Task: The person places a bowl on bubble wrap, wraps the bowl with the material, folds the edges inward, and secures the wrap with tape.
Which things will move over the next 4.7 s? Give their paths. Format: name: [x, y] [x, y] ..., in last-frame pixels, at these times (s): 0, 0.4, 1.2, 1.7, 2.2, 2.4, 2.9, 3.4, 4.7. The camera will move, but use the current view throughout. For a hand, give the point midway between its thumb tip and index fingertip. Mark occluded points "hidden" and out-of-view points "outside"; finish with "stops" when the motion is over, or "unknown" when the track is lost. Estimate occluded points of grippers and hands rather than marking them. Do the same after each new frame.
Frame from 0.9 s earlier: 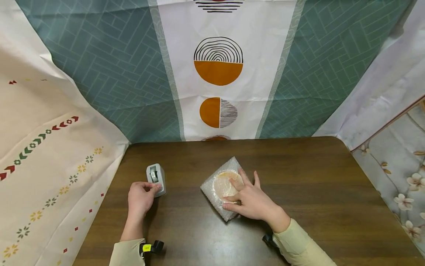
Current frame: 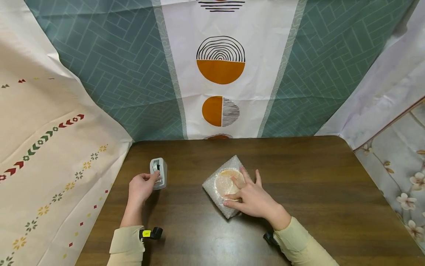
left hand: [153, 177] [150, 175] [152, 179] [152, 181] [153, 184] [153, 184] [153, 185] [151, 187] [153, 189]

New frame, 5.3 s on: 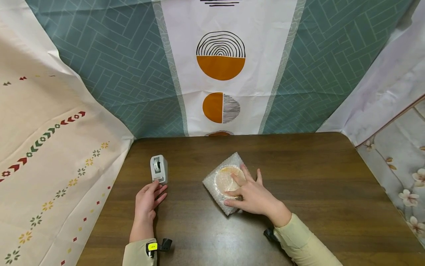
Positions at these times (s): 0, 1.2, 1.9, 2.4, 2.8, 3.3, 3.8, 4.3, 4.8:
strip of clear tape: hidden hidden hidden [158, 183] [159, 184] [159, 185] [159, 185] [158, 184] [194, 181]
left hand: [157, 182] [154, 182] [154, 183] [158, 183] [158, 187] [157, 188] [157, 189] [157, 191] [190, 186]

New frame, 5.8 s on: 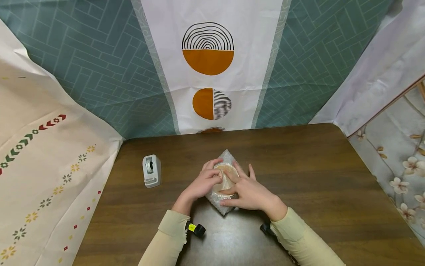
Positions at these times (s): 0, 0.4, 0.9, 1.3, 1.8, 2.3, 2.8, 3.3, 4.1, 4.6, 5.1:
right hand: [218, 199] [219, 199] [221, 196] [223, 190] stops

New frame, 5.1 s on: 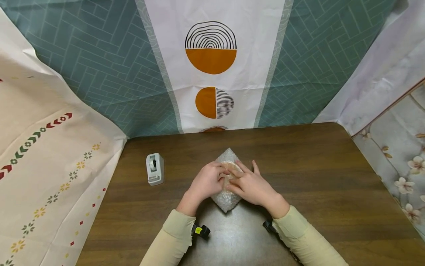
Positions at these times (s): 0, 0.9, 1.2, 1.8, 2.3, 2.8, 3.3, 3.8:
left hand: [223, 176] [222, 173] [221, 172] [219, 171] [215, 166] stops

